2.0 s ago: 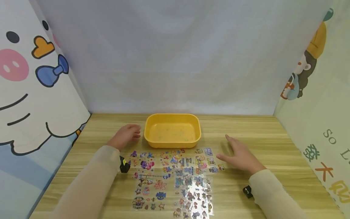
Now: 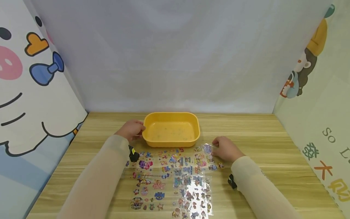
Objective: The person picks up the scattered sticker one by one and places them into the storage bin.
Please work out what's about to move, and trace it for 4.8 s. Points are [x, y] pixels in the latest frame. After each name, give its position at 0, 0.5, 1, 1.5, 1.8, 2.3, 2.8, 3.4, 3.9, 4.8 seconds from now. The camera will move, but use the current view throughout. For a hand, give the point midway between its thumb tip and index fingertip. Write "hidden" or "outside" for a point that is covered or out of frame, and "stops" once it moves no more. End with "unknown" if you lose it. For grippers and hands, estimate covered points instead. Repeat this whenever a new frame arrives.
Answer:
clear sticker sheet with square cartoon designs: [207, 158] [207, 157] [209, 157] [212, 157] [214, 156] [217, 146] [211, 136] [190, 128] [180, 126] [175, 130]
right hand: [208, 146] [209, 149] [211, 149] [213, 145] [214, 144] [218, 136] [212, 127] [194, 118] [184, 116] [177, 121]

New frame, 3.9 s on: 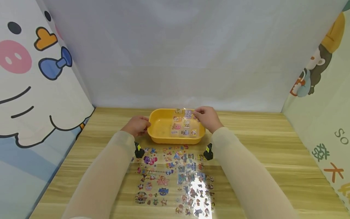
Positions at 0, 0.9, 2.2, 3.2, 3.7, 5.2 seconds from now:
clear sticker sheet with square cartoon designs: [185, 123] [180, 127] [171, 130] stops
right hand: [190, 113] [182, 118] [191, 123] [196, 148] [198, 154] [197, 157]

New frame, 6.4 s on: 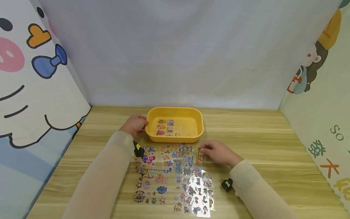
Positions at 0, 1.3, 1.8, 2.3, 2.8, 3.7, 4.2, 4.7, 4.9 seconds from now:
clear sticker sheet with blue cartoon designs: [189, 161] [187, 136] [182, 121] [180, 118] [180, 123] [174, 129] stops
right hand: [196, 149] [194, 127] [191, 113] [191, 110] [189, 115] [186, 119] [190, 122] [197, 138] [198, 147]

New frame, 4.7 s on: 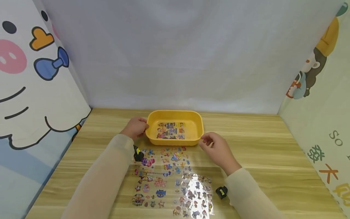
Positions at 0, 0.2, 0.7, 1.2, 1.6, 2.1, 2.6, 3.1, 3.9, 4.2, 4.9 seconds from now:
clear sticker sheet with small brown figures: [198, 196] [198, 196] [198, 196] [198, 196] [197, 194] [197, 193] [195, 187] [197, 178] [204, 155] [205, 149] [197, 133]
right hand: [196, 139] [197, 149] [203, 168] [199, 180] [202, 180] [203, 180] [204, 181] [205, 166] [212, 147] [211, 142] [205, 129]

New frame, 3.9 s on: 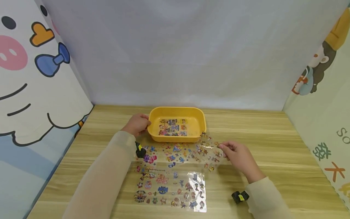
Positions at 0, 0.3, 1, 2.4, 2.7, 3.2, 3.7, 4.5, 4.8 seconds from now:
clear sticker sheet with small brown figures: [207, 152] [207, 147] [199, 131] [189, 120] [187, 122] [185, 124] [176, 128] stops
right hand: [214, 145] [214, 140] [208, 127] [192, 113] [190, 116] [188, 116] [190, 118] [191, 126] [192, 137]

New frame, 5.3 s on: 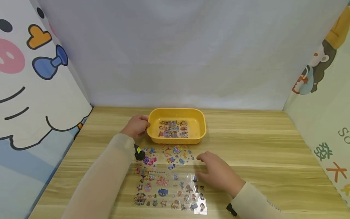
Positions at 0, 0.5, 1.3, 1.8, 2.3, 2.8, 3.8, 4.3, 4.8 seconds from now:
clear sticker sheet with blue and pink figures: [188, 193] [188, 193] [188, 193] [189, 192] [190, 189] [190, 180] [190, 173] [192, 161] [193, 146]
right hand: [193, 163] [193, 178] [195, 178] [195, 179] [195, 176] [197, 168] [200, 160] [201, 148] [198, 134]

